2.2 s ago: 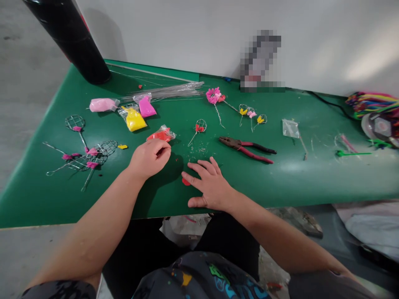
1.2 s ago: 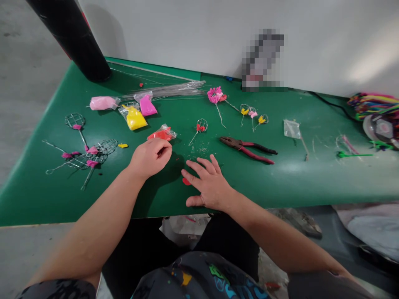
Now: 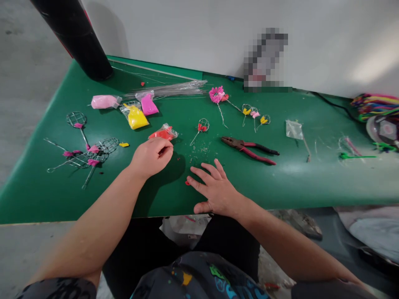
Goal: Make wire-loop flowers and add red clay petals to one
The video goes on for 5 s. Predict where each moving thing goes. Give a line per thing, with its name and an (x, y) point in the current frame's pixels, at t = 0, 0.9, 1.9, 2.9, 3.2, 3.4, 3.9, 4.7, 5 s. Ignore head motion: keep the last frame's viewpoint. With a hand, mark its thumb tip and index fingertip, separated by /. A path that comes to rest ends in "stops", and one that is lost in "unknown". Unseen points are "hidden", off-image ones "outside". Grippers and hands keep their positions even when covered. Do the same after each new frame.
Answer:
small red clay piece: hidden (187, 184) (189, 186) (200, 161) (218, 144) (227, 134) (227, 135) (220, 134) (221, 133)
wire-loop flower with red petals: (202, 127) (202, 127) (202, 127) (202, 127) (202, 127) (205, 124) (216, 120) (225, 125) (226, 124)
left hand: (168, 149)/(170, 151) (169, 149)/(171, 150) (169, 149)/(172, 151) (173, 154)/(176, 155) (187, 145)/(187, 147) (199, 133)/(193, 136) (204, 131)/(202, 137) (213, 139)/(210, 144) (215, 140)/(211, 146)

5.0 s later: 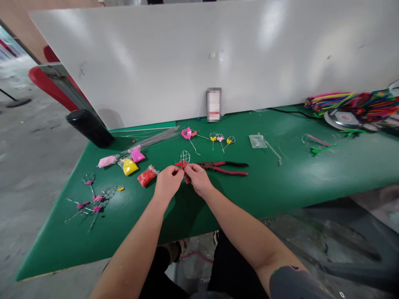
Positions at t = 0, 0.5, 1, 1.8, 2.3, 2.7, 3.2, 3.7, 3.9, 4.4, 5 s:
wire-loop flower with red petals: (183, 160) (184, 161) (183, 161) (179, 159) (190, 151) (205, 133) stops
left hand: (182, 172)/(182, 176) (184, 172)/(185, 178) (181, 173)/(183, 177) (179, 169)/(179, 173) (193, 162)/(193, 164) (195, 165)/(197, 164) (165, 201)/(167, 201) (143, 230)/(147, 227) (129, 209)/(133, 207) (148, 150)/(149, 148) (149, 150)/(151, 148)
right hand: (183, 166)/(184, 170) (185, 166)/(186, 169) (186, 165)/(185, 169) (179, 177)/(182, 180) (190, 172)/(195, 177) (204, 149)/(207, 150) (209, 136)/(210, 134) (192, 186)/(193, 193) (191, 185)/(194, 192) (192, 182)/(194, 189) (191, 182)/(193, 189)

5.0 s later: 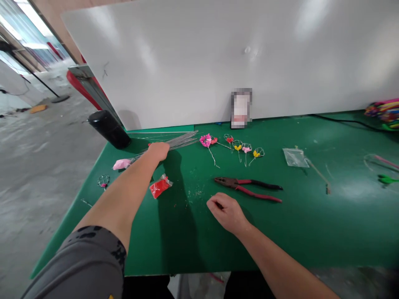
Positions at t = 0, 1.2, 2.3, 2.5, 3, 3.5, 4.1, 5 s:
single thin silver wire: hidden (204, 203) (175, 213) (174, 206) (163, 194) (161, 193) (161, 194) (163, 191)
pair of thin silver wires: hidden (214, 219) (217, 228) (214, 227) (203, 228) stops
left hand: (164, 155)/(166, 152) (209, 207)/(204, 207) (180, 212)/(178, 211) (178, 206)/(176, 203) (166, 199)/(163, 198) stops
right hand: (210, 202)/(211, 211) (208, 216)/(209, 221) (213, 201)/(215, 207) (207, 201)/(204, 191) (188, 213)/(188, 191) (189, 209)/(189, 194) (194, 195)/(194, 196) (193, 194)/(191, 195)

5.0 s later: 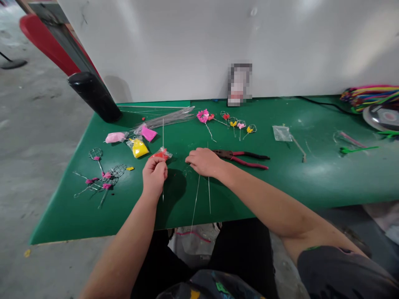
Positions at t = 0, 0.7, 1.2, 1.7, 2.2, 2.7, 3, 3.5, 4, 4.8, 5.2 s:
single thin silver wire: (163, 159) (165, 158) (166, 158) (163, 159) (164, 158) (164, 159) (165, 157) (166, 158) (167, 156) (168, 154) (186, 149)
pair of thin silver wires: (204, 184) (204, 184) (204, 184) (204, 184) (204, 184) (204, 184) (204, 184) (204, 184) (204, 184) (217, 145) (233, 165)
left hand: (165, 166)/(163, 165) (166, 167)/(165, 164) (166, 166)/(166, 164) (165, 166)/(164, 165) (165, 166)/(164, 165) (165, 167)/(165, 165) (166, 167)/(165, 165) (167, 167)/(166, 164) (167, 166)/(166, 163) (169, 165)/(169, 162) (187, 160)/(187, 158)
right hand: (191, 163)/(189, 166) (196, 164)/(192, 167) (188, 165)/(188, 166) (194, 169)/(185, 158) (189, 173)/(191, 173) (192, 167)/(191, 168) (192, 166)/(192, 165) (193, 169)/(195, 167) (197, 169)/(198, 168) (194, 168)/(196, 163) (187, 153)/(181, 150)

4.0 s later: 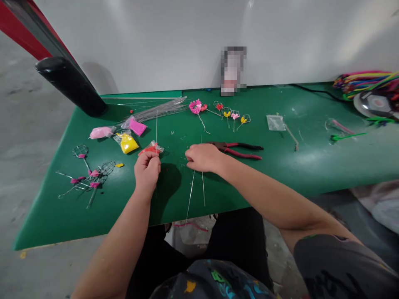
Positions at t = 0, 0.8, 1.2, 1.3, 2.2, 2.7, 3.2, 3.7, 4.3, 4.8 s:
single thin silver wire: (156, 152) (158, 149) (176, 143) (181, 143) (179, 157) (176, 163) (170, 164) (171, 168) (181, 164) (173, 165)
pair of thin silver wires: (198, 177) (209, 137) (225, 158) (225, 158) (225, 158) (225, 158) (225, 158) (225, 158) hidden hidden
left hand: (157, 162)/(156, 159) (159, 160)/(158, 158) (178, 154)/(177, 153) (184, 153)/(183, 151) (178, 154)/(178, 155) (175, 152)/(174, 151) (173, 150)/(172, 148) (174, 156)/(173, 155) (185, 162)/(185, 161) (182, 158)/(179, 160)
right hand: (189, 163)/(190, 162) (186, 162)/(189, 157) (177, 147)/(170, 144) (179, 146)/(174, 146) (176, 166)/(179, 169) (175, 172)/(185, 173) (195, 143)/(199, 150) (172, 152)/(171, 153) (185, 141)/(185, 144) (189, 143)/(188, 148)

